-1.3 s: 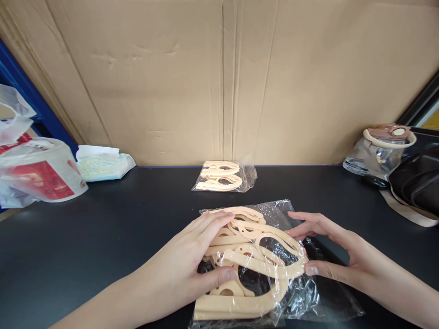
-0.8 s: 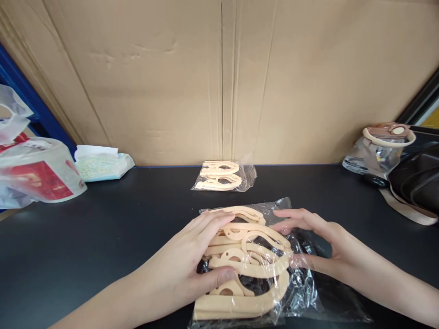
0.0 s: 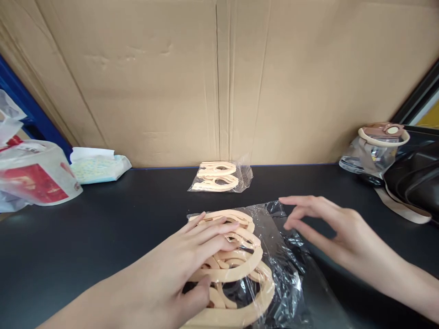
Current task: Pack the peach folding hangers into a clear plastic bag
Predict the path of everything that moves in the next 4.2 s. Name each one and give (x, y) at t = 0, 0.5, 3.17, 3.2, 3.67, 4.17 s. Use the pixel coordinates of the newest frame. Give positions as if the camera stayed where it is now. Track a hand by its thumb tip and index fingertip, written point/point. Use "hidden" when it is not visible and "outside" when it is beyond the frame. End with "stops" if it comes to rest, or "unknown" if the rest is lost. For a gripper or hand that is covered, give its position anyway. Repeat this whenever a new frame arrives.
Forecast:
clear plastic bag of peach hangers: (239, 272) (242, 257) (267, 173) (267, 172) (226, 174) (222, 182)
smaller clear bag of peach hangers: (219, 177) (219, 177) (217, 177) (216, 177) (208, 197) (215, 202)
left hand: (211, 276)/(245, 248) (272, 282)/(277, 259) (219, 193)/(227, 183) (218, 193)/(226, 184) (207, 200)/(205, 189) (213, 209)/(209, 177)
right hand: (292, 221)/(279, 208) (278, 220)/(268, 185) unknown

